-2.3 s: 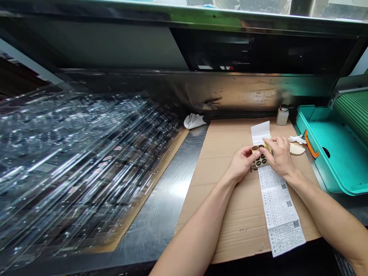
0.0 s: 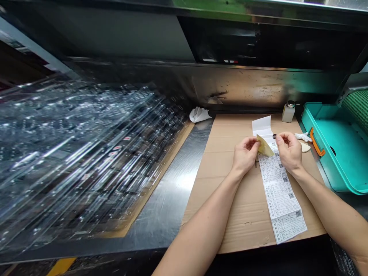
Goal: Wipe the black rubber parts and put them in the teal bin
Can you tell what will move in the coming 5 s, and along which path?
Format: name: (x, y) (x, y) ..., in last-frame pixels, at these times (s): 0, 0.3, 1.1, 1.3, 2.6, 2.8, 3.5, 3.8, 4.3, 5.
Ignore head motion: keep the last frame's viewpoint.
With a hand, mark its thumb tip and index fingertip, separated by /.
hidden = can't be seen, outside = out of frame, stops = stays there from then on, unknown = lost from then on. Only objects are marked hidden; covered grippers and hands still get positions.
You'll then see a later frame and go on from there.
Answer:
yellow sheet of black round stickers: (265, 146) (227, 145) (235, 144) (234, 145) (235, 144) (236, 144) (246, 148) (264, 163) (267, 160) (274, 154)
round black sticker: (275, 136) (274, 138) (259, 149) (257, 150) (257, 148) (258, 148) hidden hidden hidden hidden
round black sticker: hidden hidden hidden hidden hidden hidden (236, 135) (256, 152) (261, 154) (271, 144)
left hand: (262, 142)/(259, 141) (220, 131)/(228, 137) (226, 128)/(237, 137) (224, 128)/(236, 134) (227, 130)/(234, 136) (227, 131)/(234, 137) (245, 136)/(248, 140) (271, 152)/(262, 145) (264, 153)/(264, 149) (273, 148)/(269, 148)
right hand: (278, 136)/(277, 138) (276, 137)/(277, 140) (259, 146)/(261, 151) (259, 147)/(261, 150) (260, 145)/(263, 142) (259, 144)/(263, 143) (269, 138)/(269, 142) (260, 152)/(259, 147) (261, 159)/(260, 151) (277, 144)/(274, 148)

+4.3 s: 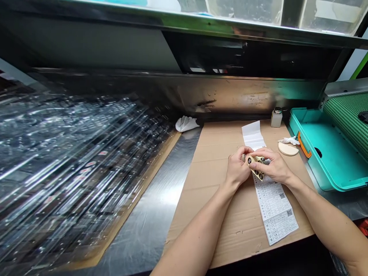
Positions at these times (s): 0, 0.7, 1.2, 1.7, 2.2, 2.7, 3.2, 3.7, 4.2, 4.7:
yellow sheet of black round stickers: (256, 166) (263, 159) (264, 152) (260, 150) (259, 156) (263, 160) (257, 151) (245, 143) stops
round black sticker: (250, 160) (260, 149) (260, 150) (260, 150) (260, 151) (261, 149) (263, 147) (252, 164) stops
left hand: (253, 158)/(253, 155) (261, 153)/(258, 154) (259, 150)/(255, 149) (261, 153)/(261, 150) (262, 155)/(257, 146) (263, 155)/(262, 156) (261, 152)/(257, 153) (241, 142)/(242, 142) (245, 143)/(245, 142) (245, 143)/(246, 143)
right hand: (249, 165)/(248, 157) (265, 149)/(263, 152) (267, 147)/(265, 148) (263, 151)/(263, 149) (262, 153)/(259, 153) (262, 153)/(262, 153) (265, 148)/(266, 148) (254, 162)/(257, 165) stops

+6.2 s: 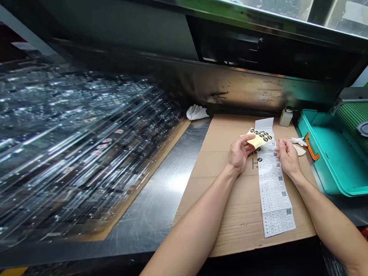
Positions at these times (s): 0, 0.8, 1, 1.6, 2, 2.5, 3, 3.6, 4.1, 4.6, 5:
yellow sheet of black round stickers: (258, 138) (266, 144) (264, 145) (265, 150) (265, 153) (266, 156) (270, 156) (266, 151) (269, 147) (261, 140) (262, 142)
round black sticker: hidden hidden hidden hidden hidden hidden hidden (279, 160) (281, 157) (277, 148) (277, 148)
left hand: (249, 137)/(254, 136) (262, 142)/(257, 137) (266, 145)/(259, 142) (275, 151)/(267, 136) (273, 148)/(267, 142) (268, 147)/(265, 147) (269, 149)/(265, 149) (257, 142)/(248, 136) (265, 146)/(261, 139) (260, 143)/(253, 132) (262, 143)/(256, 133)
right hand: (279, 142)/(277, 143) (269, 151)/(271, 145) (269, 152)/(270, 148) unknown

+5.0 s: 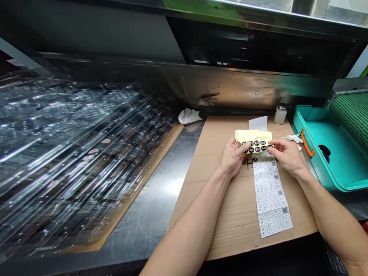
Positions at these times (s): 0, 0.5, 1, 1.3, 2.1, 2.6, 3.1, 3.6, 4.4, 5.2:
yellow sheet of black round stickers: (254, 141) (255, 143) (254, 142) (252, 147) (243, 163) (236, 157) stops
round black sticker: (270, 146) hidden hidden hidden (256, 152) (258, 158) (257, 160) (253, 170) (252, 174) (252, 174)
left hand: (253, 143)/(247, 132) (253, 143)/(248, 134) (256, 144)/(250, 137) (238, 133)/(239, 135) (252, 149)/(248, 154) (239, 142)/(238, 147) (239, 142)/(239, 147) stops
right hand: (266, 149)/(267, 143) (266, 149)/(267, 150) (271, 145)/(268, 145) (269, 148)/(264, 148) (261, 157)/(254, 156) (261, 157)/(258, 159) (260, 159)/(261, 161) (258, 169)/(258, 171) (257, 172)/(256, 174) (258, 171)/(256, 174)

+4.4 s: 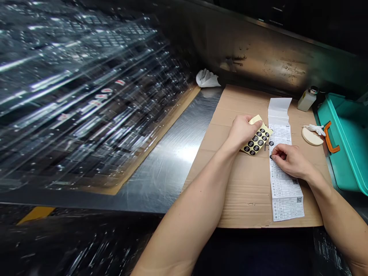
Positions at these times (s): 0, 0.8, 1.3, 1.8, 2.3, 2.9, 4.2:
yellow sheet of black round stickers: (256, 136) (257, 138) (258, 138) (257, 138) (257, 139) (281, 133) (288, 137)
left hand: (263, 122)/(262, 127) (263, 123)/(262, 127) (263, 123)/(262, 129) (263, 124)/(262, 129) (264, 125)/(261, 129) (282, 126)/(275, 129) (289, 133)/(280, 138)
right hand: (275, 156)/(273, 158) (276, 156)/(273, 159) (276, 156)/(274, 156) (272, 150)/(275, 151) (278, 145)/(274, 148) (296, 130)/(292, 132) (280, 142)/(280, 142)

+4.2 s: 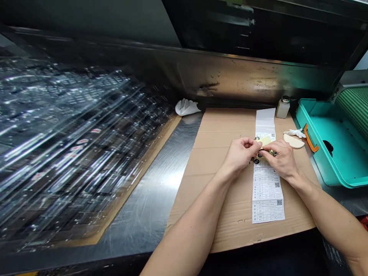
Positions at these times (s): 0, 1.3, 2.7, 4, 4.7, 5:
yellow sheet of black round stickers: (266, 146) (248, 137) (249, 137) (250, 139) (257, 144) (262, 144)
round black sticker: hidden (258, 167) (255, 176) stops
left hand: (265, 142)/(258, 149) (238, 132)/(233, 136) (238, 133)/(234, 136) (239, 135)/(235, 138) (247, 137)/(239, 140) (259, 140)/(251, 143)
right hand: (260, 151)/(260, 152) (258, 165)/(262, 168) (256, 173)/(259, 177) (256, 166)/(262, 168) (274, 138)/(278, 134) (270, 139)/(268, 139)

